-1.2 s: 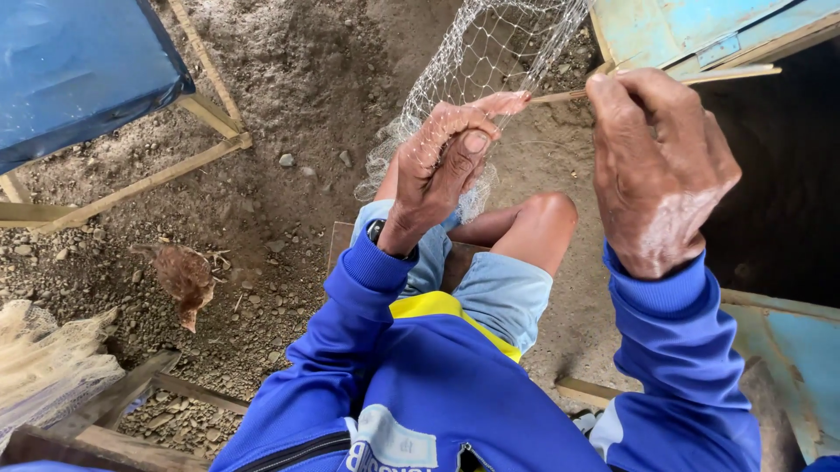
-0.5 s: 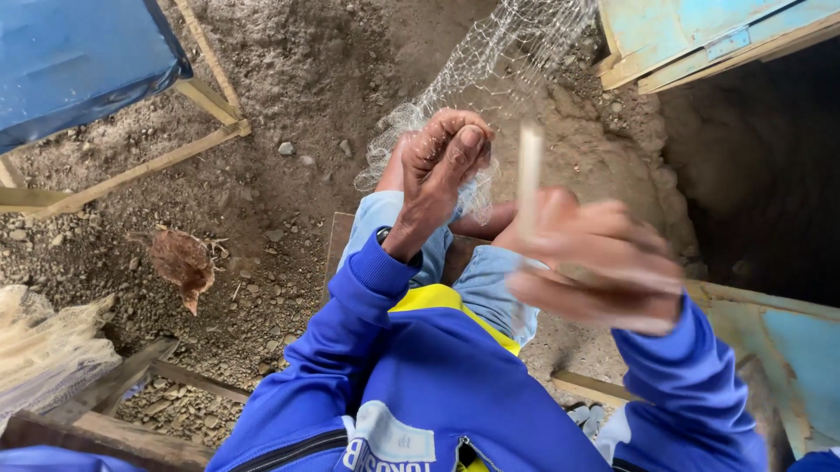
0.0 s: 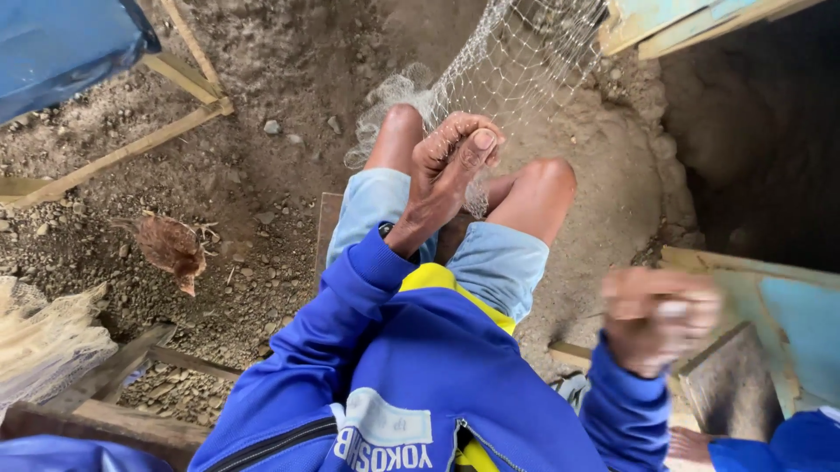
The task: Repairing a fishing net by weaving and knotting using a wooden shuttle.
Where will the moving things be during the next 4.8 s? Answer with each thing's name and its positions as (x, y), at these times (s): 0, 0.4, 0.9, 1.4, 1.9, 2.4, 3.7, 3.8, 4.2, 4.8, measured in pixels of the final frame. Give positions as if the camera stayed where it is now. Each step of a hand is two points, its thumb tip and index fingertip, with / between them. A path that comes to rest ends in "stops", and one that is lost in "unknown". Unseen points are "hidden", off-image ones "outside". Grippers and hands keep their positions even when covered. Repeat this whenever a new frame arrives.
wooden netting shuttle: (667, 309) (553, 312) (544, 318) (518, 324) (469, 356) (370, 325) (578, 173) (607, 127) (584, 93) (538, 345)
white mesh fishing net: (496, 72) (509, 93) (512, 97) (514, 96) (518, 93) (527, 91) (506, 81) stops
left hand: (486, 135)/(500, 137) (492, 153)/(506, 153) (511, 167)/(519, 159) (514, 180)/(519, 169) (514, 185)/(518, 176) (516, 171)/(520, 174) (525, 160)/(516, 153) (526, 163)/(518, 158) (532, 156)/(527, 158) (533, 144)/(531, 139)
right hand: (709, 309)/(697, 289) (553, 309)/(540, 299) (545, 312)/(532, 305) (515, 325)/(503, 316) (455, 363)/(438, 361) (368, 338)/(344, 330) (565, 143)/(560, 140) (573, 132)/(567, 131) (576, 139)/(582, 128) (541, 360)/(527, 356)

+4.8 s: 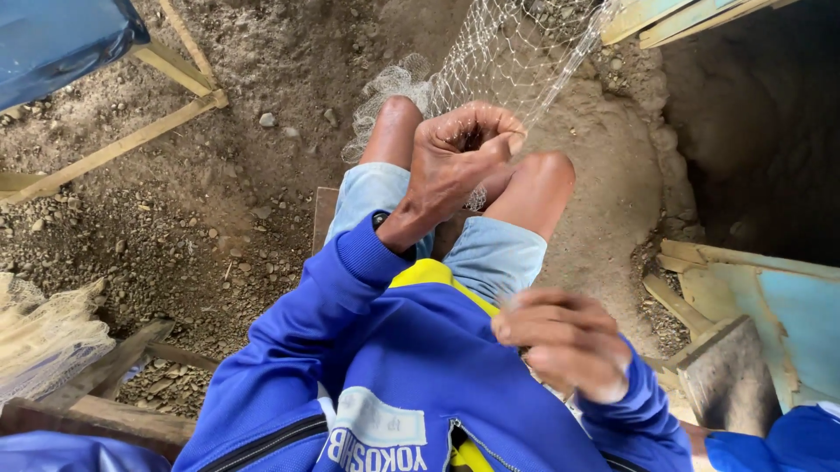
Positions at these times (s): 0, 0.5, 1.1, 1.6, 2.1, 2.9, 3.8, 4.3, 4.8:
wooden netting shuttle: (528, 344) (497, 305) (474, 270) (473, 269) (538, 288) (683, 83) (525, 144) (451, 313) (514, 207)
white mesh fishing net: (499, 68) (503, 78) (517, 97) (513, 99) (505, 90) (483, 77) (497, 73) (491, 72) (478, 67)
left hand: (524, 138)/(522, 133) (506, 149)/(507, 143) (514, 178)/(511, 176) (505, 174)/(503, 172) (509, 176)/(511, 163) (497, 166)/(498, 168) (518, 154)/(512, 155) (509, 153)/(508, 150) (479, 128)/(497, 121)
right hand: (531, 359)/(516, 355) (509, 286)/(494, 278) (479, 273)/(469, 252) (475, 271)/(466, 253) (542, 300)/(535, 271) (715, 180)/(630, 127) (500, 225)/(521, 216) (454, 321)/(442, 307) (510, 181)/(509, 180)

